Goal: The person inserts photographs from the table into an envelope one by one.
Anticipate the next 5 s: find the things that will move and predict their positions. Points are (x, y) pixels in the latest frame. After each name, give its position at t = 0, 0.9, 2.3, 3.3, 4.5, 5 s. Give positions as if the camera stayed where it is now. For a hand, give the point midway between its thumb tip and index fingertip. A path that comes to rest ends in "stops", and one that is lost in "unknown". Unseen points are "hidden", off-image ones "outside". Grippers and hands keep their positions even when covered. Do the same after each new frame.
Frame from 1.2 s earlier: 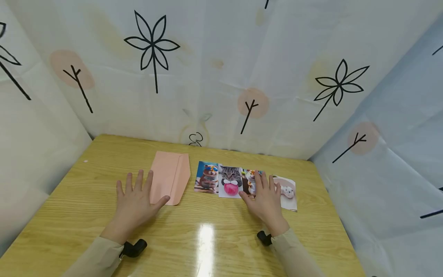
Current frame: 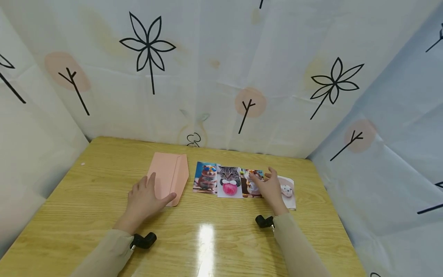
pink envelope: (168, 178) (167, 182) (165, 183) (170, 181) (182, 181) (184, 181)
hamster chef photo: (252, 183) (252, 182) (250, 182) (251, 183) (235, 175) (228, 171)
left hand: (161, 185) (156, 190) (148, 195) (150, 190) (165, 191) (166, 191)
right hand: (260, 171) (260, 174) (259, 179) (262, 177) (244, 177) (237, 174)

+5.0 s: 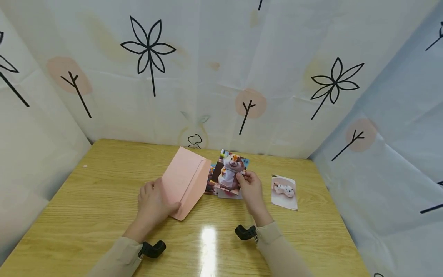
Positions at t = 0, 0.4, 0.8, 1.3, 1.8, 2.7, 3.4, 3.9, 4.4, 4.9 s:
hamster chef photo: (229, 172) (224, 173) (217, 179) (207, 183) (202, 183) (200, 183) (199, 185) (196, 183) stops
left hand: (168, 193) (171, 194) (173, 196) (173, 196) (171, 194) (174, 196) (177, 201) (173, 200) (168, 199) (169, 201)
right hand: (238, 175) (231, 178) (225, 183) (215, 186) (209, 183) (206, 182) (200, 182) (204, 180) (219, 176) (255, 178)

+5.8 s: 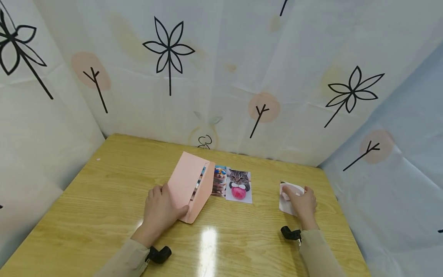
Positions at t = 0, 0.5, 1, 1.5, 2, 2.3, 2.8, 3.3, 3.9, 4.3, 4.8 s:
white and pink toy photo: (290, 198) (290, 198) (290, 198) (290, 198) (290, 198) (289, 198) (289, 198) (287, 198) (286, 197) (282, 191) (272, 181)
right hand: (296, 188) (295, 194) (293, 199) (292, 200) (292, 200) (292, 199) (292, 199) (292, 199) (294, 197) (294, 190) (279, 181)

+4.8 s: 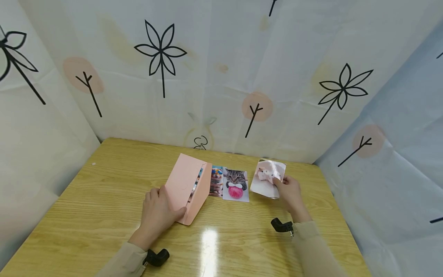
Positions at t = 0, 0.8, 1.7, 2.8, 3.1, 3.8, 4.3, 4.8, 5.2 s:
white and pink toy photo: (268, 179) (247, 175) (222, 177) (211, 187) (209, 187) (208, 190) (206, 188) (204, 189) (202, 189)
left hand: (172, 201) (175, 200) (179, 200) stops
right hand: (275, 178) (253, 177) (227, 179) (217, 188) (215, 184) (212, 191) (213, 188) (207, 188) (204, 187)

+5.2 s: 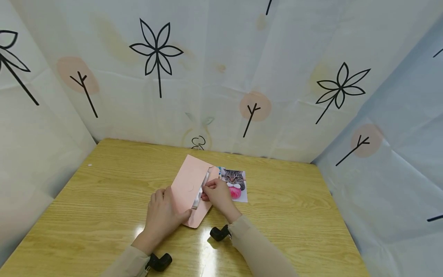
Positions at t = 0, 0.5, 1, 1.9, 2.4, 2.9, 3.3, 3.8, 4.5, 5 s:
pink envelope: (193, 190) (192, 190) (191, 191) (178, 186) (171, 179) stops
white and pink toy photo: (200, 190) (199, 191) (199, 189) (187, 183) (180, 176) stops
left hand: (179, 201) (179, 203) (177, 203) (163, 198) (159, 194) stops
right hand: (202, 187) (201, 187) (208, 182) (236, 177) (239, 184) stops

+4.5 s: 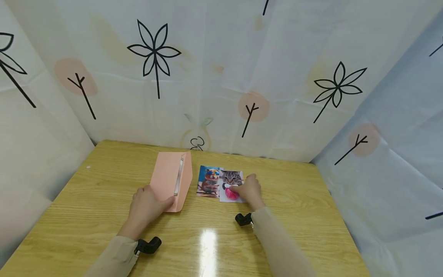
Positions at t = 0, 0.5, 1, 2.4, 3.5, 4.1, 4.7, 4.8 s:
pink envelope: (171, 181) (171, 181) (172, 181) (178, 184) (178, 184) (181, 186) (184, 188) (185, 187)
white and pink toy photo: (179, 176) (179, 176) (181, 178) (188, 183) hidden hidden hidden hidden
tabby cat with pink ball photo: (232, 186) (232, 186) (235, 178) (201, 179) (196, 182) stops
left hand: (160, 196) (160, 195) (161, 196) (167, 198) (167, 199) (169, 201) stops
right hand: (238, 185) (239, 185) (243, 177) (209, 179) (203, 179) (201, 181) (198, 183) (197, 183)

